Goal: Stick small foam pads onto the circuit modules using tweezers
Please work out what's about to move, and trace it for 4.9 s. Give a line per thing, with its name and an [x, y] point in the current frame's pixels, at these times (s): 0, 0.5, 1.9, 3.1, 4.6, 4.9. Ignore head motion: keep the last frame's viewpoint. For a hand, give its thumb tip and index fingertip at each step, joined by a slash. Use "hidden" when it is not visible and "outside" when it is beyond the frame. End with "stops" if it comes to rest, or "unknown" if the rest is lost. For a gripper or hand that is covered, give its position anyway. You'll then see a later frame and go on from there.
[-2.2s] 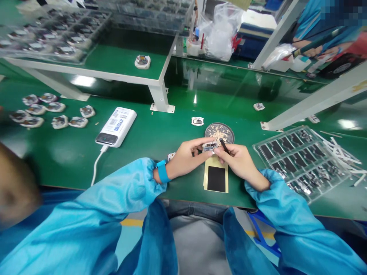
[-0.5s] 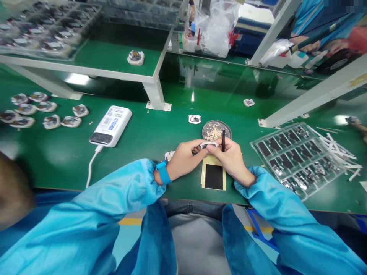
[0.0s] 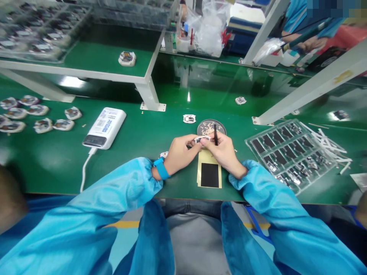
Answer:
black tweezers: [216, 134] [216, 142] [253, 129] [227, 143] [218, 148] [224, 147]
white circuit module: [201, 141] [199, 144] [164, 91] stops
white circuit module: [189, 118] [189, 118] [190, 118] [196, 155] stops
left hand: [204, 144]/[204, 144] [200, 146]/[202, 147] [193, 122]/[190, 109] [197, 153]/[202, 151] stops
right hand: [201, 141]/[206, 141] [206, 146]/[206, 143] [246, 124]/[235, 133] [216, 148]/[219, 145] [211, 153]/[211, 152] [222, 149]/[222, 148]

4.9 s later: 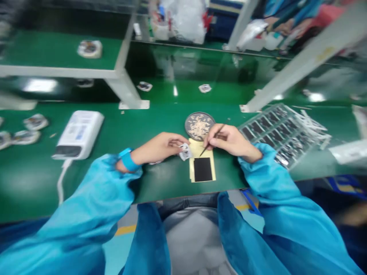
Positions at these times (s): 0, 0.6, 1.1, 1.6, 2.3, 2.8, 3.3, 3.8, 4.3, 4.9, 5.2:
black tweezers: [212, 140] [302, 148] [305, 138] [213, 127] [206, 133] [206, 132] [207, 133] [205, 131] [203, 129] [203, 139] [203, 142]
white circuit module: [185, 151] [192, 145] [193, 150] [184, 143] [186, 137] [186, 137] [188, 137] [190, 136] [185, 137] [184, 140] [185, 140]
small black and silver screen part: hidden hidden hidden [192, 135] [189, 138] [188, 138] [189, 139] [190, 138] [187, 137] [187, 141] [187, 141]
left hand: [187, 152]/[191, 145] [191, 150]/[190, 137] [195, 149]/[192, 145] [191, 143]/[187, 136] [185, 133]/[191, 131] [190, 144]/[191, 129] [193, 146]/[192, 131] [193, 142]/[193, 137] [193, 140]/[194, 136] [188, 144]/[194, 138] [187, 145]/[194, 139]
right hand: [210, 142]/[211, 141] [292, 153]/[296, 151] [287, 140]/[297, 143] [197, 136]/[197, 135] [191, 139]/[198, 149] [193, 138]/[200, 149] [190, 142]/[196, 136] [187, 139]/[194, 139] [189, 132]/[195, 139] [194, 144]/[192, 138] [194, 146]/[191, 141]

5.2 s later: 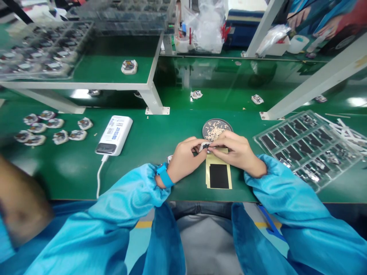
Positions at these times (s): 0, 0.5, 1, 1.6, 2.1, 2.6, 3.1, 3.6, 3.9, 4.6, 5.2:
black tweezers: [221, 148] [227, 136] [253, 124] [225, 147] [224, 147] [232, 145] [229, 152] [229, 153] [228, 155] stops
white circuit module: [205, 146] [204, 136] [185, 120] [164, 101] stops
white circuit module: [196, 95] [196, 95] [194, 93] [204, 157] [202, 159] [202, 159] [202, 159] [202, 160] [201, 160] [197, 160] [196, 161]
left hand: [205, 150]/[211, 144] [201, 136]/[206, 128] [196, 97]/[190, 93] [210, 150]/[210, 149] [203, 157]/[209, 154] stops
right hand: [212, 151]/[210, 146] [218, 139]/[218, 136] [250, 117]/[237, 131] [216, 155]/[219, 151] [215, 155]/[218, 151] [221, 152]/[222, 149] [218, 158]/[217, 155] [217, 159]/[217, 155] [217, 160]/[214, 159] stops

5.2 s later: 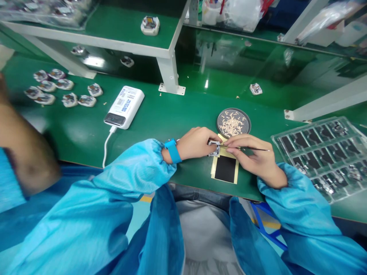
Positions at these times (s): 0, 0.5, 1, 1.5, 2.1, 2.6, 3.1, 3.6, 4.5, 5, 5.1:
black tweezers: [244, 148] [244, 148] [247, 144] [245, 148] [244, 146] [247, 144] [245, 143] [294, 142] [327, 192] [340, 188] [343, 187]
white circuit module: [214, 148] [214, 148] [215, 148] [215, 149] [214, 147] [213, 149] [214, 150] [214, 146] [218, 139] [216, 137] [215, 137]
left hand: [215, 146]/[223, 145] [215, 146]/[222, 146] [216, 146]/[223, 145] [215, 145]/[221, 148] [214, 145]/[222, 147] [214, 146]/[223, 143] [214, 148]/[223, 144] [216, 146]/[222, 138] [225, 141]/[226, 135] [227, 134]/[224, 134] [227, 134]/[224, 134]
right hand: [229, 151]/[228, 149] [229, 151]/[229, 148] [231, 149]/[233, 146] [228, 151]/[228, 148] [229, 150]/[229, 146] [231, 148]/[232, 145] [232, 150]/[233, 148] [286, 144]/[266, 149] [309, 196]/[318, 195] unknown

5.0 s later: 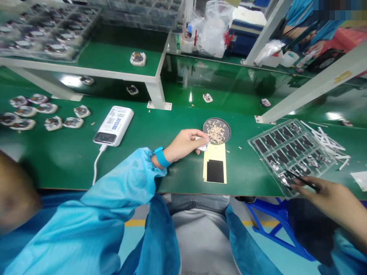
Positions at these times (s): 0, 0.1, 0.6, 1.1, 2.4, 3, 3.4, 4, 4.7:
black tweezers: [304, 173] [305, 171] [227, 133] [226, 130] [225, 131] [223, 132] [223, 133] [229, 131] [219, 141]
white circuit module: [202, 144] [202, 144] [202, 130] [207, 132] [209, 133] [210, 135] [211, 136] [209, 139] [207, 138]
small black and silver screen part: [286, 180] [286, 180] [208, 136] [206, 135] [207, 136] hidden hidden [210, 141] [206, 140]
left hand: [211, 140]/[209, 140] [211, 140]/[209, 140] [200, 132]/[205, 124] [203, 143]/[210, 127] [211, 142]/[211, 128] [210, 141]/[212, 134] [209, 141]/[210, 137] stops

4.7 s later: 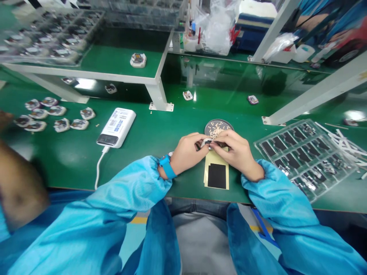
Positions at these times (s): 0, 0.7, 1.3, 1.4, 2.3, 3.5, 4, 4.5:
black tweezers: [221, 144] [255, 119] [230, 150] [229, 150] [250, 147] [235, 153] [239, 152] [243, 157]
white circuit module: [207, 143] [205, 102] stops
white circuit module: [188, 95] [198, 120] [209, 148] [209, 149] [208, 148] [208, 150] [210, 147] [210, 146]
left hand: [207, 145]/[212, 141] [195, 98]/[186, 86] [212, 159]/[213, 142] [210, 159]/[213, 147] [214, 153]/[213, 146] [209, 149]/[212, 145] [209, 150]/[214, 144] [213, 149]/[215, 141]
right hand: [214, 147]/[212, 142] [246, 123]/[237, 127] [220, 155]/[221, 151] [219, 155]/[222, 152] [239, 147]/[241, 146] [223, 156]/[222, 152] [224, 156]/[227, 150] [234, 161]/[235, 159]

